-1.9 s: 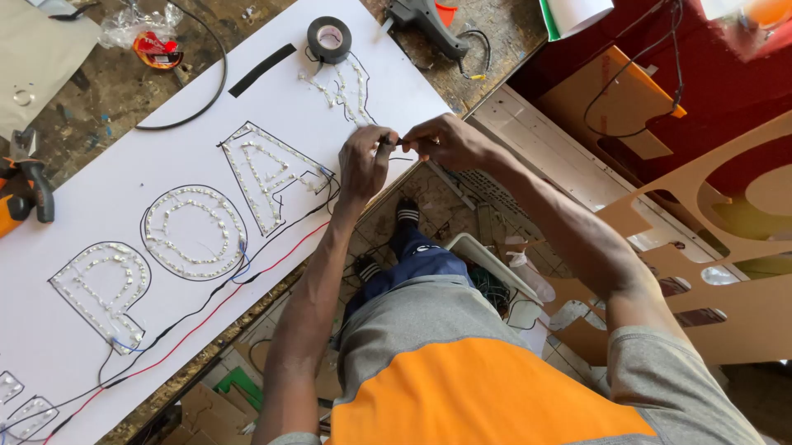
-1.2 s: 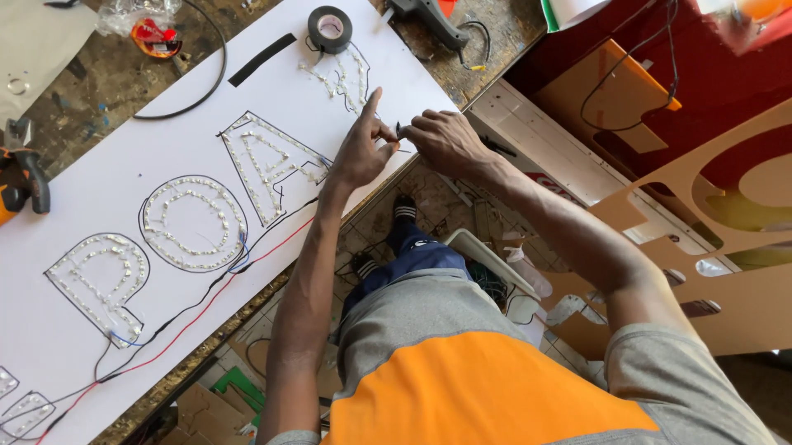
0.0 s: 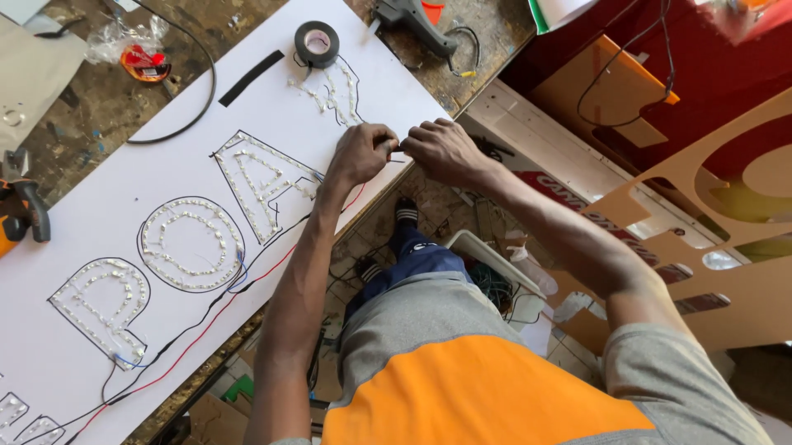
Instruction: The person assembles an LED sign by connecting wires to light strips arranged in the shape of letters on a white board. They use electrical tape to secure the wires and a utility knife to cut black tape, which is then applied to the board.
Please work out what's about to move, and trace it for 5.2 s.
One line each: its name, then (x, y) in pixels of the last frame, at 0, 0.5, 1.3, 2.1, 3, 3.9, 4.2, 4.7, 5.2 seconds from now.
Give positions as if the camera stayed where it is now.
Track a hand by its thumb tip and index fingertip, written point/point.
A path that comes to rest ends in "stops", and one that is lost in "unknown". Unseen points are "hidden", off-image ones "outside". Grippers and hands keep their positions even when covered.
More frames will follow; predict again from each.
small piece of black tape: (397, 146) (396, 151) (392, 147) (401, 138) (386, 128) (383, 127) (384, 124) (386, 126) hidden
left hand: (397, 144)/(400, 146) (387, 156)/(395, 125) (386, 143)/(397, 142) (398, 149)/(400, 146) (382, 131)/(386, 131) (382, 126)/(384, 131) (384, 128)/(387, 131) (384, 128)/(388, 134) (386, 129)/(388, 140)
right hand: (406, 151)/(410, 150) (405, 157)/(404, 153) (393, 145)/(392, 142) (406, 143)/(397, 144) (391, 134)/(396, 125) (397, 131)/(398, 130) (389, 130)/(390, 125) (392, 133)/(391, 134) (394, 139)/(389, 142)

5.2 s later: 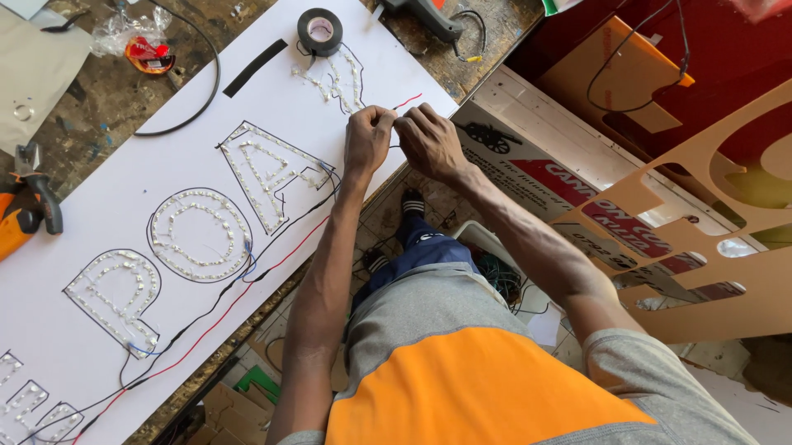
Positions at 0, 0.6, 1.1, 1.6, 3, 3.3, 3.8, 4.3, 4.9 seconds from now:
small piece of black tape: hidden hidden (393, 116) (393, 116) (401, 125) (403, 127) (406, 130) (412, 136) (404, 133)
left hand: (394, 117)/(396, 128) (395, 113)/(397, 122) (392, 104)/(395, 114) (390, 105)/(392, 114) (396, 127)/(407, 123) (406, 137)/(411, 141) (407, 134)/(408, 142) (411, 144)/(412, 137) (402, 135)/(414, 137)
right hand: (402, 126)/(397, 130) (399, 133)/(401, 140) (414, 114)/(408, 115) (392, 122)/(389, 129) (408, 118)/(403, 128) (412, 123)/(406, 132) (410, 130)/(408, 127) (415, 131)/(414, 134) (410, 129)/(410, 124)

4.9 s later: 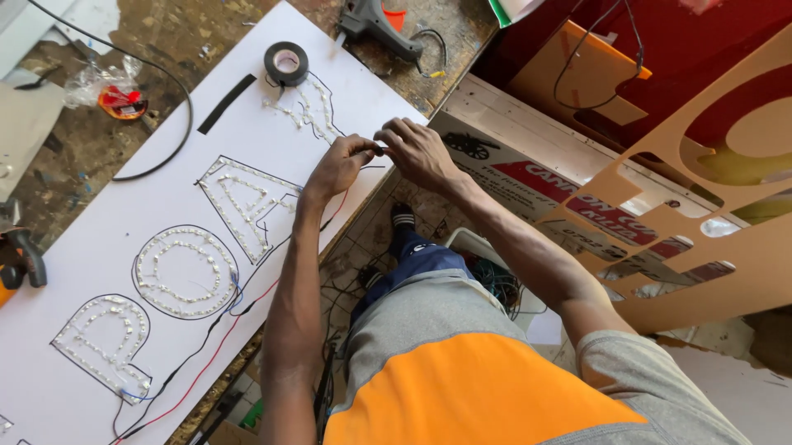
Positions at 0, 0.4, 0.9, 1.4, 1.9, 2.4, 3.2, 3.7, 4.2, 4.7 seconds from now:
red wire: (214, 354) (210, 353) (212, 354) (215, 350) (224, 339) (250, 320) stops
black electrical tape roll: (286, 63) (286, 63) (286, 63) (286, 63) (286, 63) (290, 72) (293, 65) (295, 65) (203, 102) (172, 124)
long strip of black tape: (226, 103) (226, 103) (226, 103) (226, 103) (226, 103) (216, 128) (253, 103) (104, 114) (116, 142) (153, 125)
left hand: (375, 151)/(387, 152) (370, 148)/(381, 147) (380, 153)/(383, 150) (377, 151)/(384, 146) (379, 149)/(380, 153) (252, 113)/(256, 88) (258, 104)/(256, 107) (80, 109)/(86, 110) (105, 130)/(116, 134) (172, 115)/(176, 120)
right hand: (380, 145)/(379, 141) (378, 146)/(380, 150) (382, 142)/(380, 148) (389, 143)/(379, 137) (380, 133)/(375, 127) (315, 104)/(297, 83) (310, 101)/(303, 86) (323, 95)/(315, 81) (237, 125)/(239, 113) (207, 152)/(213, 138)

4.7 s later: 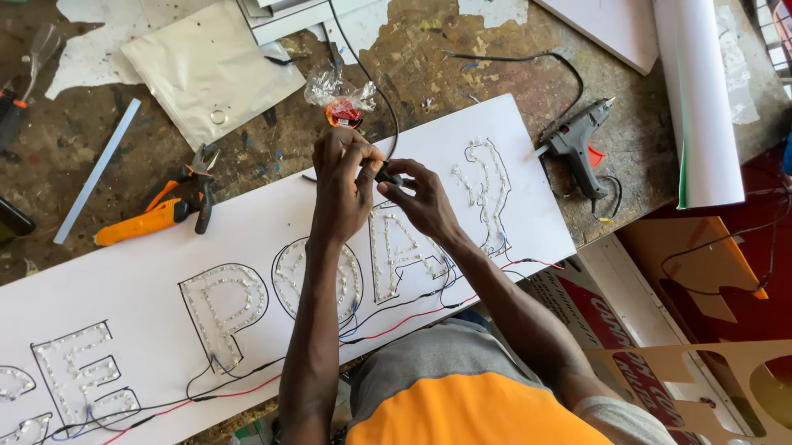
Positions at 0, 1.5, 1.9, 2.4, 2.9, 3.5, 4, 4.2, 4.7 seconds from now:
black electrical tape roll: (386, 173) (322, 155) (267, 132) (239, 96) stops
long strip of black tape: (375, 171) (310, 179) hidden hidden hidden hidden hidden hidden hidden
grey hot glue gun: (577, 141) (577, 141) (577, 141) (577, 141) (577, 141) (538, 74) hidden hidden hidden
left hand: (379, 156)/(378, 160) (300, 185)/(292, 174) (295, 178)/(288, 166) (352, 198)/(352, 193) (464, 240)/(464, 235) (480, 231)/(477, 227) (441, 228)/(438, 228) (468, 243)/(458, 235) (484, 264)/(486, 263)
right hand: (373, 186)/(379, 173) (352, 158)/(341, 145) (295, 130)/(285, 124) (377, 187)/(368, 185) (558, 219)/(566, 205) (509, 127)/(531, 94) (517, 210)/(520, 186) (531, 220)/(542, 198) (521, 274)/(511, 261)

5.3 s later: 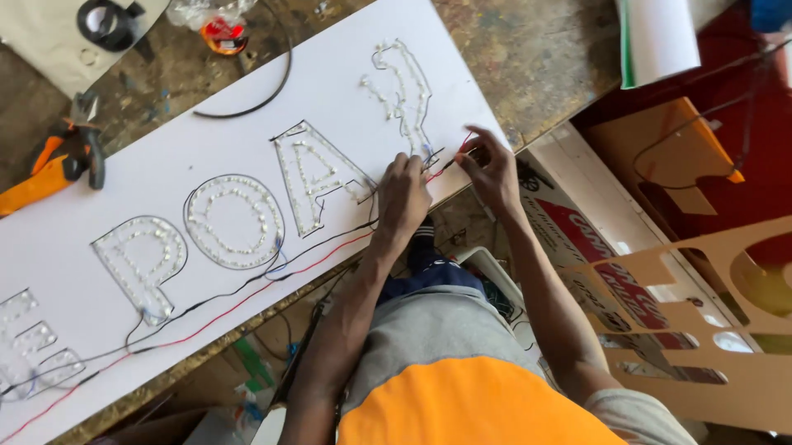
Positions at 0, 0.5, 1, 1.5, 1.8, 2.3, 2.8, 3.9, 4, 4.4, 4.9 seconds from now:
long white LED sign board: (235, 222) (240, 219) (237, 210) (286, 185) (300, 171) (310, 153) (340, 139) (309, 148) (313, 148) (308, 164) (287, 166)
red wire: (266, 286) (347, 189) stops
left hand: (426, 176)/(422, 173) (415, 225)/(387, 177) (400, 218)/(393, 182) (370, 235)/(365, 194) (427, 190)/(434, 155) (394, 188)/(396, 151) (420, 181)/(424, 142) (281, 263)/(292, 260) (269, 279)/(276, 272) (262, 266)/(267, 272) (268, 272)/(266, 265)
right hand: (453, 158)/(464, 126) (462, 199)/(479, 177) (396, 172)/(400, 172) (489, 139)/(493, 130) (443, 158)/(442, 150) (561, 61)/(573, 51) (562, 53)/(569, 52) (395, 139)/(390, 136) (400, 141)/(397, 134) (396, 148)/(406, 138) (389, 149)/(396, 137)

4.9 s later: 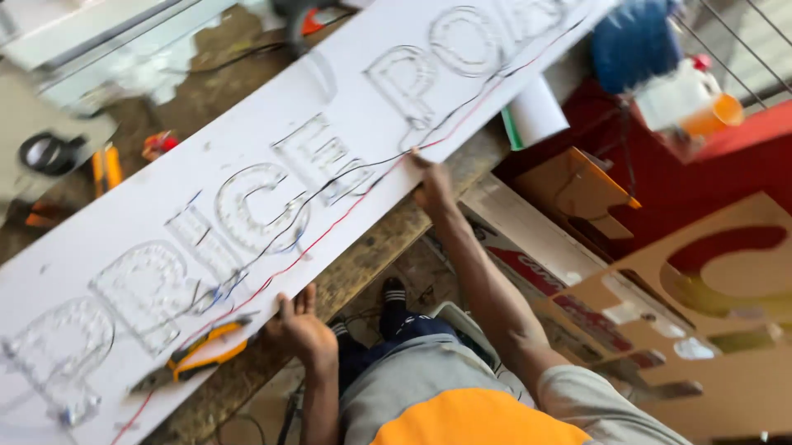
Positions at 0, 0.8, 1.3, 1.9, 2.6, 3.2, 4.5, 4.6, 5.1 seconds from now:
long white LED sign board: (291, 185) (22, 282) stops
black electrical tape roll: (47, 155) (47, 155) (47, 155) (47, 155) (34, 159) (65, 157) (60, 144) (55, 143) outside
yellow and black pliers: (196, 355) (196, 355) (196, 355) (187, 365) (39, 237) (4, 229) stops
left hand: (282, 295)/(277, 288) (335, 282)/(343, 278) (319, 273)/(315, 262) (128, 357)/(140, 342) outside outside outside outside outside
right hand: (409, 147)/(410, 141) (432, 175)/(441, 157) (357, 216)/(351, 211) (196, 373)/(174, 359) (87, 250)/(75, 223) (17, 191)/outside outside outside (28, 87)/(42, 104)

